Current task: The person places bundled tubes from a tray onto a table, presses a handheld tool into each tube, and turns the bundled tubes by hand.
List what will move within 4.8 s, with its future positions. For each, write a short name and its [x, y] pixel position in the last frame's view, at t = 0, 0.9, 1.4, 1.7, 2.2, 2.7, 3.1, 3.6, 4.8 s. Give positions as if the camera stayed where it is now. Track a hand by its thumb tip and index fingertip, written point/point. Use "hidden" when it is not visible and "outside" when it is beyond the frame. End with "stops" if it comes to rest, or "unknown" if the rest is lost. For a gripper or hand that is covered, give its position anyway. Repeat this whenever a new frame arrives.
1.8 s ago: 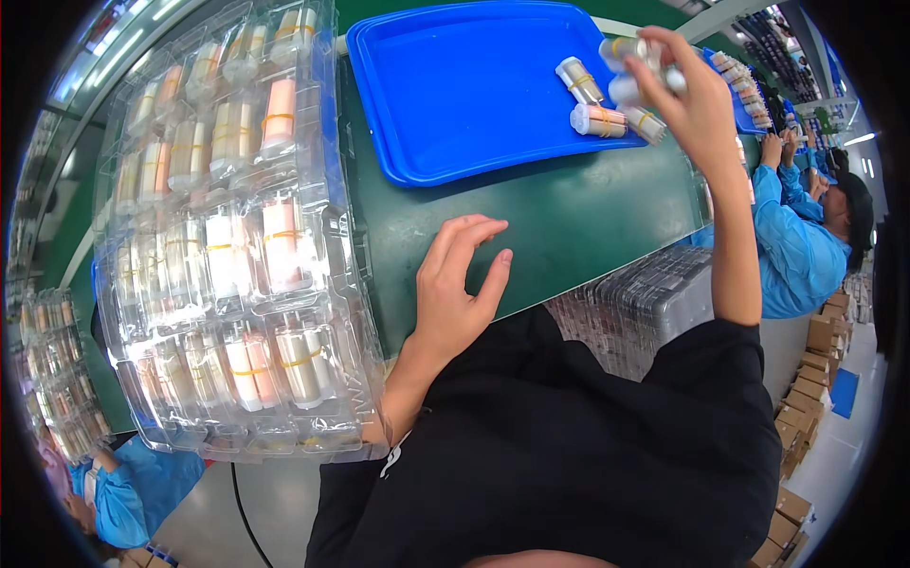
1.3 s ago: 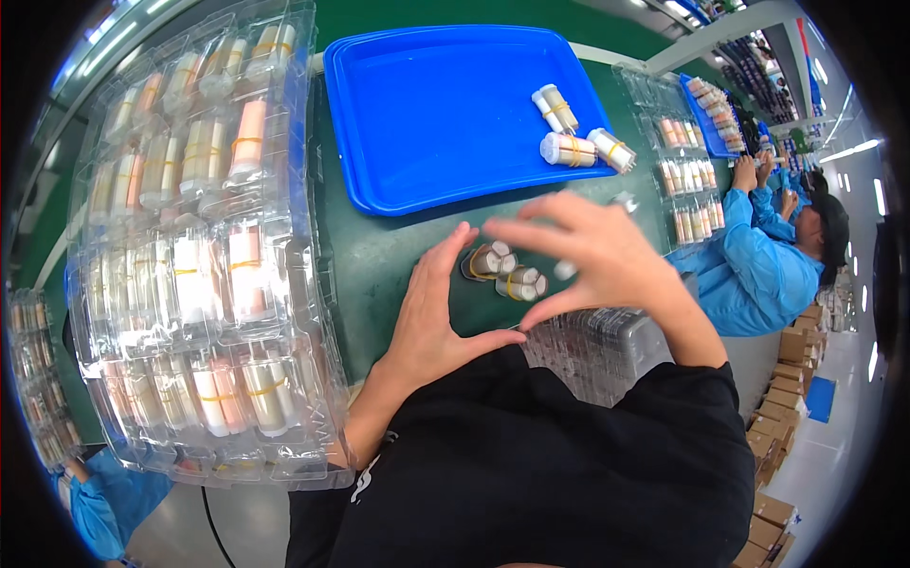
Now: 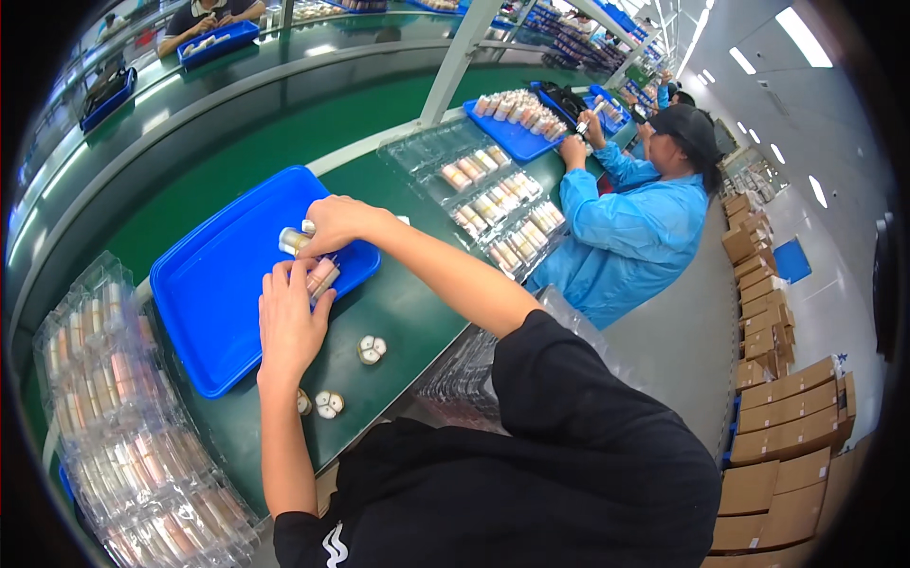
rubber-banded tube bundle: [300, 402] [300, 402] [300, 402] [300, 402] [292, 403] [297, 412] [287, 416] [281, 417] [259, 410]
rubber-banded tube bundle: [321, 277] [318, 367] [307, 369] stops
rubber-banded tube bundle: [296, 241] [394, 308] stops
metal hand tool with hexagonal head: [402, 223] [402, 223] [405, 319] [374, 373] [402, 358] [379, 376] [337, 402] [321, 403] [319, 370]
left hand: [323, 292]/[312, 264] [324, 382]/[301, 356] [312, 378]/[300, 358] [310, 391]/[301, 365] [341, 417]/[278, 363] [312, 422]/[280, 397] [296, 426]/[264, 407] [293, 428]/[260, 408] [283, 433]/[242, 390]
right hand: [300, 264]/[322, 236] [391, 307]/[400, 265] [360, 348]/[341, 330] [339, 414]/[353, 401] [409, 366]/[397, 375] [406, 403]/[360, 392] [319, 424]/[314, 426] [282, 425]/[299, 424] [264, 382]/[291, 391]

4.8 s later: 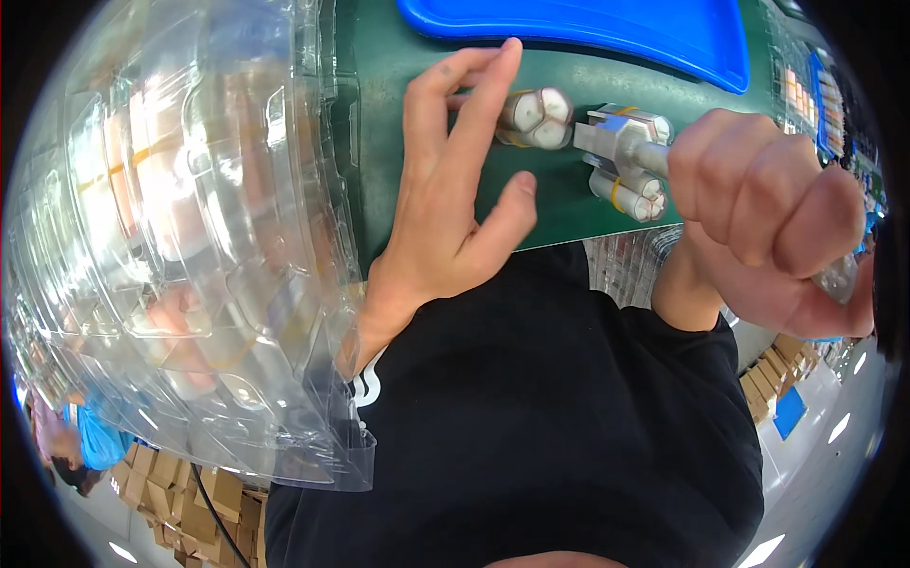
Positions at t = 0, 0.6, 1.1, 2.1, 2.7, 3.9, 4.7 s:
rubber-banded tube bundle: [535, 118] [541, 130] [544, 131] [532, 125] [526, 122] [512, 99] [596, 221]
metal hand tool with hexagonal head: [711, 173] [693, 175] [700, 160] [690, 159] [696, 138] [789, 273] [699, 350]
left hand: [545, 181]/[546, 68] [535, 163]/[543, 87] [531, 163]/[545, 90] [527, 159]/[531, 90] [525, 160]/[522, 82] [538, 134]/[511, 69] [595, 213]/[625, 104]
right hand: [870, 313]/[786, 250] [836, 350]/[761, 261] [861, 284]/[772, 222] [851, 303]/[759, 235] [848, 398]/[762, 208] [817, 503]/[821, 402] [589, 295]/[642, 252]

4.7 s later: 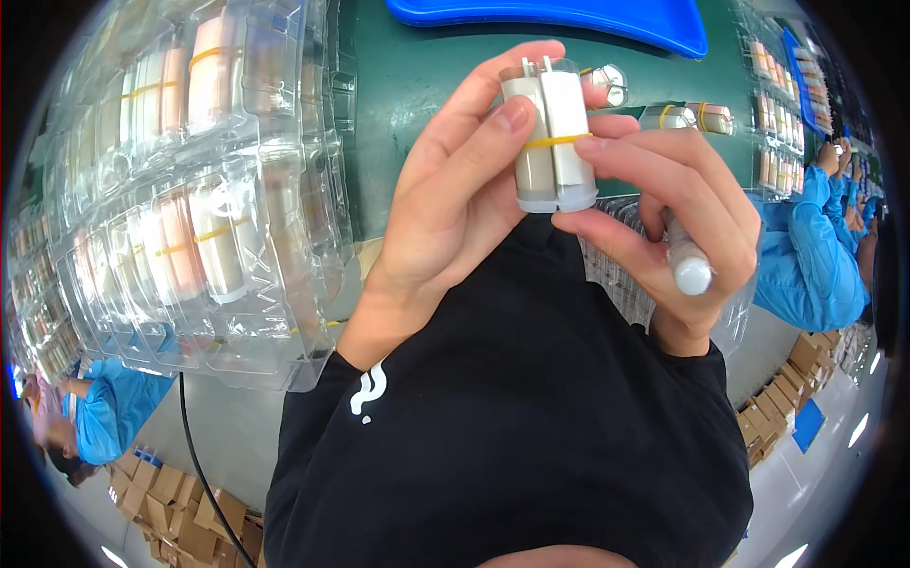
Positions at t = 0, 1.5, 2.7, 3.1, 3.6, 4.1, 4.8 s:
rubber-banded tube bundle: [549, 136] [534, 130] [542, 111] [717, 199] [794, 181] [779, 178] [776, 175]
metal hand tool with hexagonal head: [685, 253] [657, 261] [672, 210] [762, 255] [787, 223] [781, 221] [779, 219]
left hand: [518, 88]/[559, 43] [546, 104]/[548, 50] [541, 68]/[545, 14] [611, 287]/[574, 37] [579, 191]/[561, 64] [585, 209]/[567, 81] [575, 192]/[558, 76]
right hand: [558, 215]/[590, 143] [560, 199]/[576, 155] [562, 202]/[593, 121] [697, 238]/[724, 172] [778, 180]/[780, 173] [775, 185]/[785, 186] [774, 189]/[779, 193]

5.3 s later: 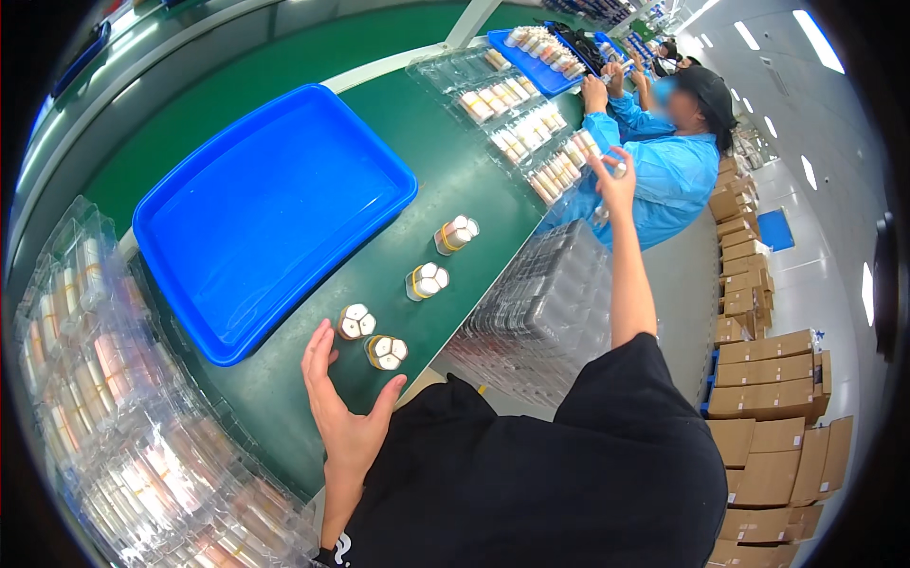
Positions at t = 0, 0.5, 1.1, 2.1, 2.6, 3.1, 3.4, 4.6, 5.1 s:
rubber-banded tube bundle: [355, 322] [355, 322] [355, 322] [355, 322] [355, 322] [354, 321] [341, 320] stops
metal hand tool with hexagonal head: [610, 192] [605, 175] [600, 182] [597, 176] [624, 179] [458, 285] [398, 297] [386, 304] [359, 291]
right hand: [590, 157]/[609, 148] [593, 147]/[611, 144] [584, 149]/[595, 147] [581, 149]/[594, 145] [645, 135]/[627, 138] [631, 287]/[534, 290] [554, 285]/[454, 294] [542, 256]/[422, 295] [410, 198]/[381, 287]

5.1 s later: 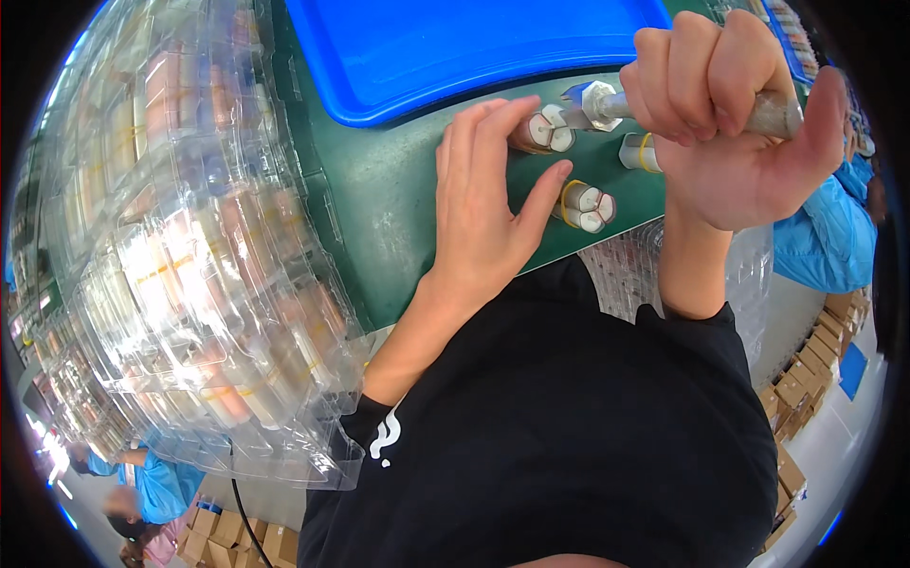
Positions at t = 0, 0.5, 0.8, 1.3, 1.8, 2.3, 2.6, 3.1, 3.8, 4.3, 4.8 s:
metal hand tool with hexagonal head: [675, 108] [654, 89] [632, 87] [622, 70] [673, 93] [694, 89] [703, 92] [657, 88] [655, 105] [660, 101] [684, 102]
left hand: [548, 161]/[535, 100] [550, 161]/[542, 107] [545, 163]/[529, 112] [542, 158]/[526, 120] [542, 157]/[528, 120] [554, 163]/[530, 113] [546, 165]/[527, 92] [564, 168]/[536, 119] stops

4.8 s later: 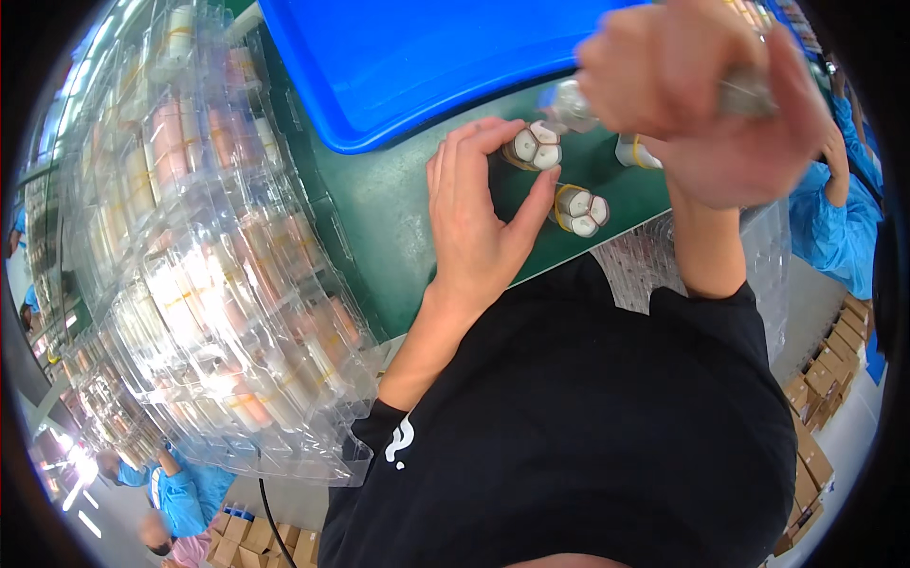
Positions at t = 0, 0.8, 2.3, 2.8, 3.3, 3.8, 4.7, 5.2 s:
rubber-banded tube bundle: [532, 146] [538, 173] [501, 168] stops
metal hand tool with hexagonal head: [654, 98] hidden [683, 234] [696, 236] [709, 238] [684, 228] [670, 206] [704, 206]
left hand: [552, 173]/[522, 126] [482, 170]/[458, 95] [572, 226]/[580, 189] [571, 226]/[582, 191] [561, 222]/[581, 183] [580, 222]/[567, 189] [577, 222]/[563, 194] [560, 222]/[575, 173]
right hand: [785, 40]/[696, 127] [579, 225]/[573, 129] [853, 276]/[733, 277] unknown

